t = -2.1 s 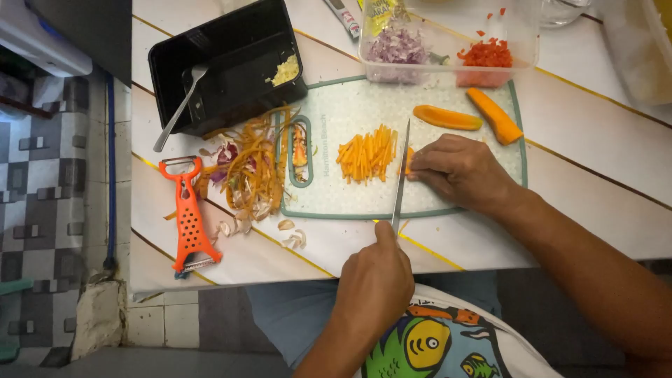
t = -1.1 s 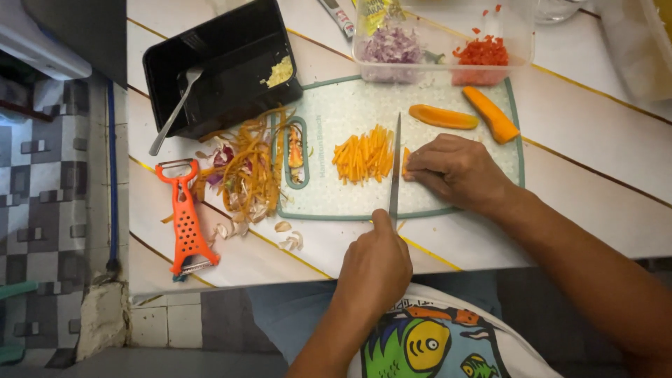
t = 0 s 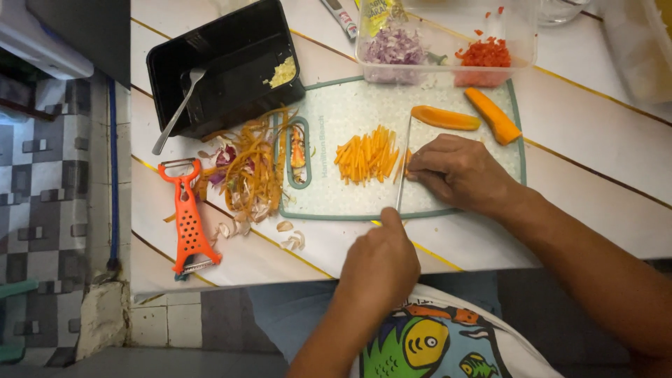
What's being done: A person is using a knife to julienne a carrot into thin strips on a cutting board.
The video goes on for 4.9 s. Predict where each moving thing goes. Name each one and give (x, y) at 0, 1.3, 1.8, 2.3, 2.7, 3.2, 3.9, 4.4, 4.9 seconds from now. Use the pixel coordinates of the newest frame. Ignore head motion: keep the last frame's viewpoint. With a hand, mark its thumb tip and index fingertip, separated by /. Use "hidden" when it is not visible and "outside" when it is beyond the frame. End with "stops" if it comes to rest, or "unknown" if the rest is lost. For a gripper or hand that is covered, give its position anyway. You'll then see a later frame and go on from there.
steel kitchen knife: (402, 178) (392, 197) (395, 195) stops
left hand: (389, 249)/(394, 235) (385, 253)/(380, 248) (386, 254)/(380, 252) (387, 246)/(381, 251) (385, 242)/(379, 247) (385, 254)/(380, 249) (386, 252)/(380, 253) (385, 253)/(380, 246) (387, 256)/(384, 255)

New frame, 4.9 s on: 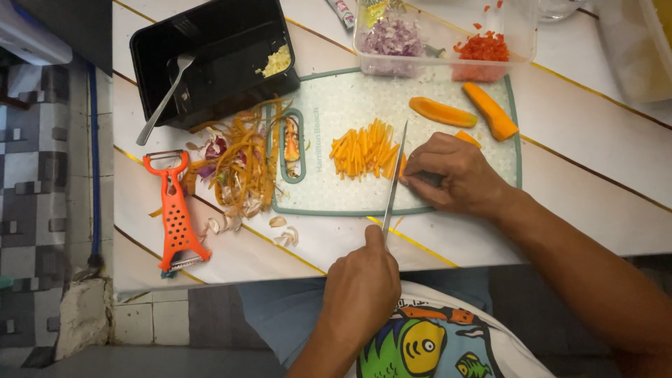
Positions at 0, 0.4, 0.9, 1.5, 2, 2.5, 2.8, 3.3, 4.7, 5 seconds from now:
steel kitchen knife: (394, 189) (393, 186) (395, 189) (398, 177) (395, 186) (396, 188) (397, 188) (393, 196) (399, 201) (388, 213)
left hand: (384, 253)/(381, 252) (385, 253)/(381, 250) (385, 259)/(383, 254) (385, 250)/(389, 236) (391, 248)/(387, 250) (389, 253)/(385, 254) (387, 259)/(387, 252) (385, 249)/(382, 255) (383, 254)/(380, 250) (376, 270)/(368, 272)
right hand: (401, 178)/(405, 175) (401, 178)/(406, 177) (403, 176)/(403, 176) (404, 178)/(406, 177) (403, 177)/(405, 176) (402, 177)/(405, 177) (403, 177)/(405, 176) (404, 176)/(405, 175) (421, 172)/(410, 169) (413, 177)/(397, 161)

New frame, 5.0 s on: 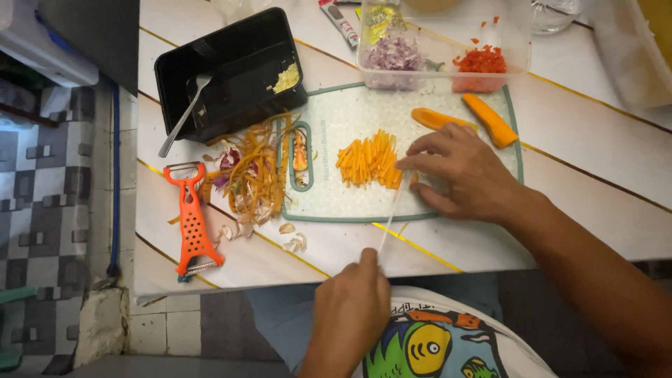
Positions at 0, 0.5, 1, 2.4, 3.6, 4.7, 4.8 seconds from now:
steel kitchen knife: (391, 218) (354, 220) (366, 223) (381, 209) (394, 188) (392, 195) (387, 192)
short carrot slab: (415, 180) (402, 177) (400, 177) (412, 172) (403, 172) (407, 177) (416, 174)
left hand: (380, 273)/(372, 275) (351, 278)/(347, 275) (361, 277)/(356, 274) (373, 264)/(368, 267) (373, 255)/(379, 244) (387, 244)/(381, 250) (384, 245)/(379, 248)
right hand: (414, 183)/(398, 168) (401, 183)/(401, 174) (395, 186)/(399, 182) (405, 178)/(419, 173) (401, 179)/(403, 175) (403, 179)/(408, 174) (402, 189)/(408, 167)

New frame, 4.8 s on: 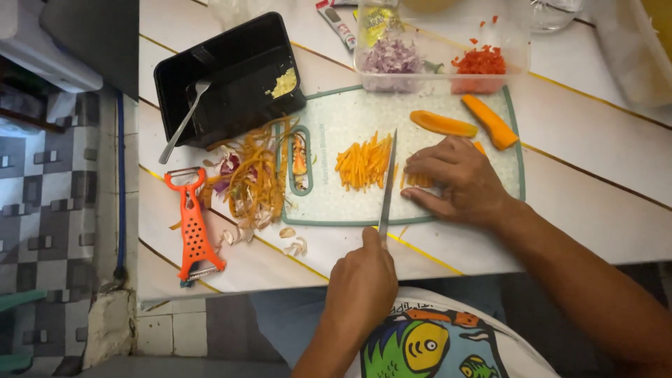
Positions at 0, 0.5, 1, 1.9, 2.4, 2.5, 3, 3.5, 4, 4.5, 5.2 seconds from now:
right hand: (402, 193)/(407, 171) (413, 187)/(413, 181) (404, 185)/(406, 176) (403, 183)/(407, 178) (402, 184)/(408, 178) (402, 182)/(407, 179) (403, 183)/(407, 178) (403, 181)/(405, 177) (402, 182)/(406, 177) (420, 186)/(416, 176) (413, 182)/(407, 176)

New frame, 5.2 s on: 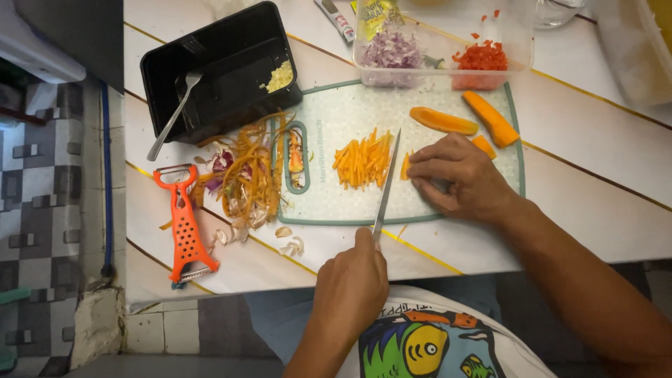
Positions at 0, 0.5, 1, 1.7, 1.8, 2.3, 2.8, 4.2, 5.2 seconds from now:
steel kitchen knife: (385, 195) (394, 193) (396, 187) (400, 185) (400, 183) (401, 192) (389, 187) (398, 188) (402, 189)
left hand: (377, 251)/(371, 256) (381, 251)/(378, 257) (376, 254)/(384, 247) (385, 250)/(386, 248) (385, 244)/(388, 244) (393, 247)/(389, 252) (385, 242)/(382, 251) (389, 248)/(384, 250) (392, 247)/(387, 250)
right hand: (413, 180)/(407, 174) (407, 178)/(406, 173) (406, 179)/(405, 174) (406, 179)/(406, 174) (406, 179)/(406, 174) (408, 178)/(409, 172) (411, 183)/(414, 160) (413, 176)/(411, 169) (413, 174)/(414, 171)

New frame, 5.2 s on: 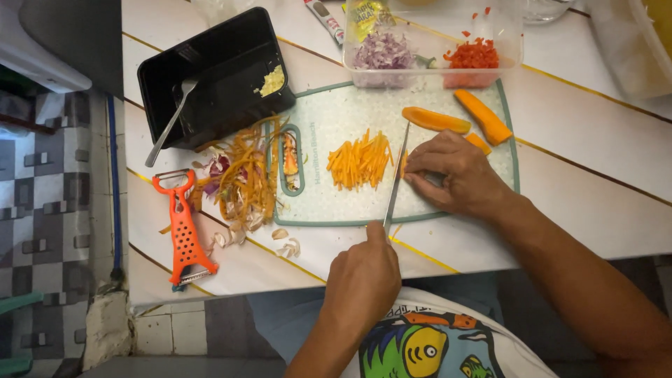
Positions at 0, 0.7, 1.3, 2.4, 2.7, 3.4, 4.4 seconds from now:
steel kitchen knife: (395, 189) (388, 187) (385, 193) (377, 198) (380, 198) (358, 194) (381, 206)
left hand: (386, 247)/(381, 250) (385, 242)/(380, 245) (379, 245)/(373, 253) (371, 250)/(365, 258) (372, 248)/(365, 257) (353, 250)/(347, 257) (373, 258)/(364, 266)
right hand: (404, 174)/(405, 171) (404, 172)/(406, 168) (403, 181)/(392, 165) (404, 179)/(406, 157) (410, 177)/(409, 170) (408, 178)/(406, 151) (419, 169)/(418, 169)

